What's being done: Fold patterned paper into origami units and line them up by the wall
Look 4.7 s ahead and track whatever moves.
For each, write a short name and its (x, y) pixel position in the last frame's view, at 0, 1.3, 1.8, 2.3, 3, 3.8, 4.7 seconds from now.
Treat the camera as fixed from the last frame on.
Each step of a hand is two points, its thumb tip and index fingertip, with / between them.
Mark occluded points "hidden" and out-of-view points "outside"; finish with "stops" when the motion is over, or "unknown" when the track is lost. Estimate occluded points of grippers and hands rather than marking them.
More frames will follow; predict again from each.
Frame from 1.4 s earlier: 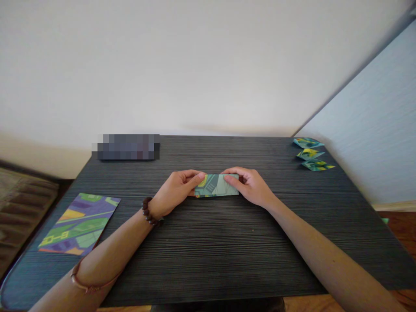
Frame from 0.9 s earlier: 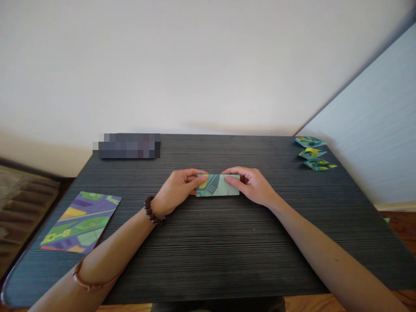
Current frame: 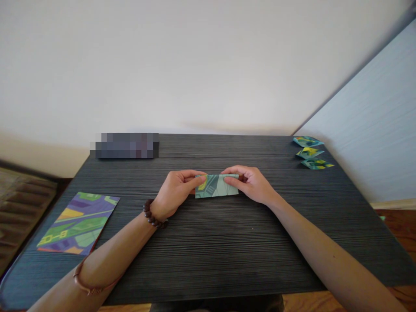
teal patterned origami paper: (216, 185) (226, 211) (215, 199) (206, 184) (219, 200) (221, 199) (210, 192)
left hand: (207, 178)/(210, 176) (218, 194)/(219, 195) (207, 184)/(208, 184) (199, 175)/(199, 175) (213, 192)/(214, 190) (201, 189)/(203, 188) (204, 185)/(204, 178)
right hand: (226, 180)/(222, 177) (225, 195)/(225, 198) (231, 193)/(231, 196) (241, 187)/(240, 191) (221, 195)/(218, 196) (227, 194)/(227, 197) (224, 187)/(227, 182)

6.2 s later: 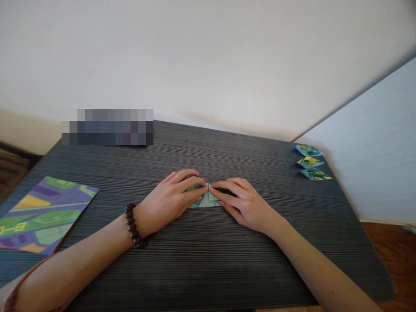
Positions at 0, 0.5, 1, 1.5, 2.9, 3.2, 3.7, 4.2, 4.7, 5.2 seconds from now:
left hand: (198, 198)/(209, 192) (198, 197)/(208, 191) (198, 197)/(207, 191) (197, 195)/(208, 190) (208, 198)/(208, 190) stops
right hand: (223, 204)/(209, 192) (223, 204)/(209, 193) (221, 204)/(207, 194) (221, 204)/(207, 194) (222, 196)/(214, 193) (223, 198)/(216, 195) (230, 203)/(222, 203) (234, 205)/(228, 208) (222, 198)/(213, 193) (222, 198)/(214, 193)

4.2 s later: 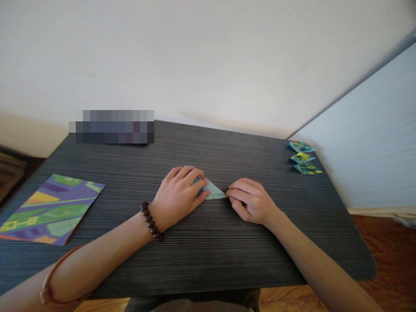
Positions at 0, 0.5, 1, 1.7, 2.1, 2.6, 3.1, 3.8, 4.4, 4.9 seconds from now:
teal patterned origami paper: (209, 189) (209, 190) (210, 190) (210, 190) (206, 188) (206, 189) (208, 189) (210, 189) (205, 190) (217, 183)
left hand: (208, 191)/(207, 185) (208, 191)/(209, 182) (208, 192)/(210, 182) (207, 191)/(209, 182) (207, 190)/(206, 179) (207, 190)/(206, 177) (208, 190)/(210, 179) (208, 190)/(209, 180) (200, 184)/(208, 178) (201, 196)/(212, 187)
right hand: (233, 197)/(226, 200) (221, 191)/(213, 187) (221, 191)/(213, 186) (234, 199)/(229, 203) (223, 194)/(214, 189) (218, 191)/(209, 182) (220, 190)/(210, 182) (229, 196)/(221, 196) (231, 196)/(225, 200) (214, 202)/(213, 176)

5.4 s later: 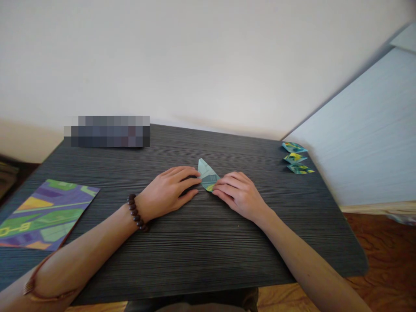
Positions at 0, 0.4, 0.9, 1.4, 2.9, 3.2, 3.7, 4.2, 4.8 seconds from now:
right hand: (216, 193)/(213, 190) (217, 186)/(215, 189) (213, 186)/(217, 188) (212, 184)/(219, 187) (215, 182)/(220, 185) (215, 182)/(220, 185) (215, 182)/(221, 184) (215, 186)/(220, 180) (222, 184)/(223, 179)

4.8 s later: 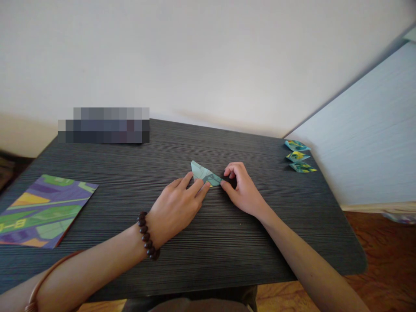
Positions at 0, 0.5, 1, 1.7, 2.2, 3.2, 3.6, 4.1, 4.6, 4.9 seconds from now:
left hand: (200, 196)/(210, 185) (200, 197)/(210, 185) (195, 198)/(205, 189) (197, 199)/(204, 191) (197, 199)/(203, 192) (196, 198)/(204, 191) (198, 199)/(209, 190) (198, 201)/(202, 197) (199, 186)/(205, 169) (199, 187)/(205, 172)
right hand: (224, 182)/(225, 177) (228, 181)/(226, 177) (222, 184)/(223, 178) (221, 184)/(222, 177) (229, 183)/(223, 174) (227, 180)/(223, 175) (217, 182)/(219, 177) (219, 181)/(218, 172) (217, 181)/(211, 173) (215, 185)/(210, 174)

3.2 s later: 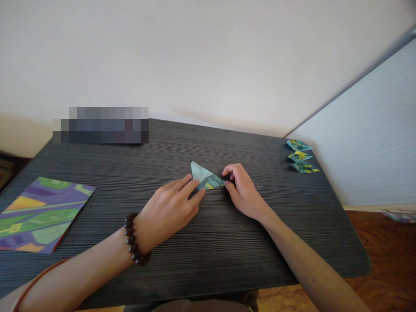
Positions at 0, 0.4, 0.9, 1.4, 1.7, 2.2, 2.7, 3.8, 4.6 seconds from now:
teal patterned origami paper: (206, 178) (205, 178) (205, 180) (206, 183) (207, 184) (206, 195) (205, 200) (204, 196) (204, 196)
left hand: (197, 200)/(204, 193) (199, 201)/(210, 192) (198, 203)/(202, 199) (200, 187)/(205, 170) (199, 188)/(206, 173) (201, 190)/(203, 187) (200, 196)/(199, 191) (198, 193)/(192, 190) (197, 193)/(198, 188)
right hand: (228, 182)/(224, 176) (218, 184)/(220, 178) (219, 182)/(219, 173) (218, 183)/(212, 174) (215, 186)/(211, 175) (213, 192)/(211, 187) (211, 194)/(209, 190) (212, 192)/(209, 188) (213, 191)/(208, 188)

